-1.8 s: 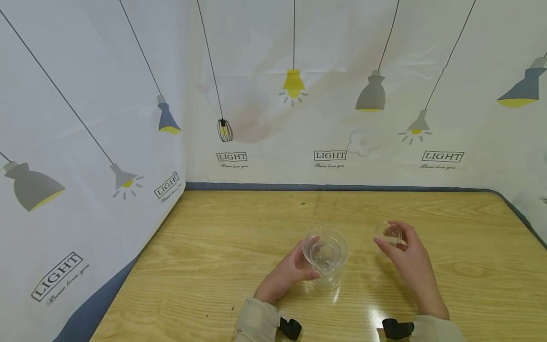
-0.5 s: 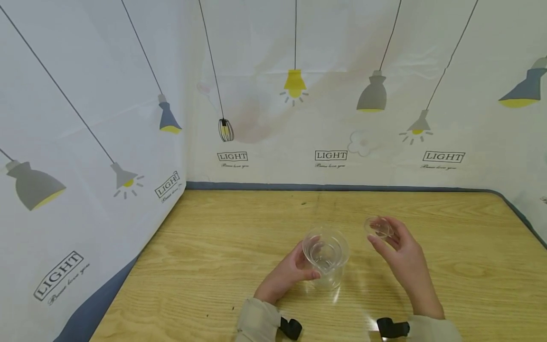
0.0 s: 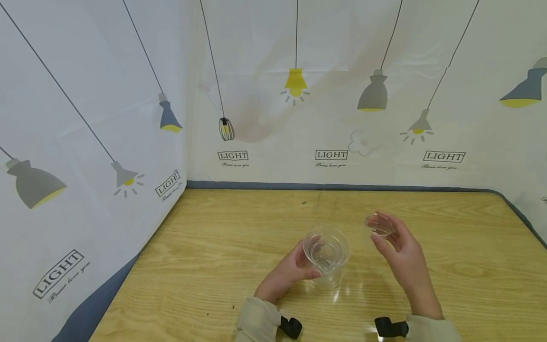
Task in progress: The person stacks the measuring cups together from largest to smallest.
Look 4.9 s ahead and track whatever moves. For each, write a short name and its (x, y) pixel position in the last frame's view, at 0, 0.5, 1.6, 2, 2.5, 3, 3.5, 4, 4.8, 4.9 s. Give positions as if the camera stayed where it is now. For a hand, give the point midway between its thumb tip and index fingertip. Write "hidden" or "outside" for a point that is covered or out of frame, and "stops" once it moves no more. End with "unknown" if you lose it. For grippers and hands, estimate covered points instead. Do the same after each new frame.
small clear plastic measuring cup: (380, 226) (373, 228) (359, 230) (354, 231) (347, 234) (344, 236) (342, 236) stops
right hand: (370, 221) (364, 223) (351, 224) (347, 227) (339, 230) (338, 231) (335, 232) stops

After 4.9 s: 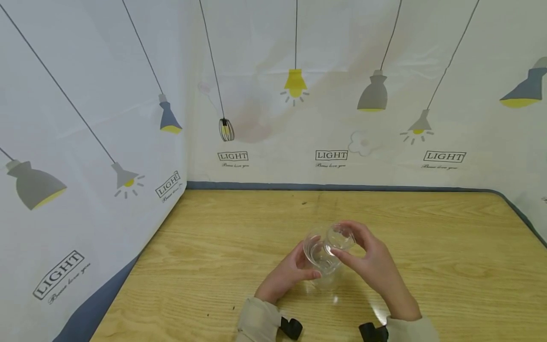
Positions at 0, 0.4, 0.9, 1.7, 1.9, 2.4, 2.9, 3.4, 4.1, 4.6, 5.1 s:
small clear plastic measuring cup: (340, 239) (335, 242) (335, 243) (334, 243) (334, 243) (334, 243) (333, 243) stops
right hand: (334, 234) (329, 236) (328, 236) (326, 236) (327, 237) (326, 237) stops

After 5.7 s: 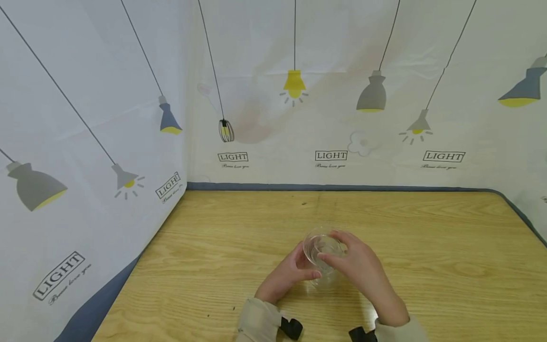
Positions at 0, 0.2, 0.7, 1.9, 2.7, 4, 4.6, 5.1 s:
right hand: (322, 240) (322, 240) (322, 241) (321, 249) stops

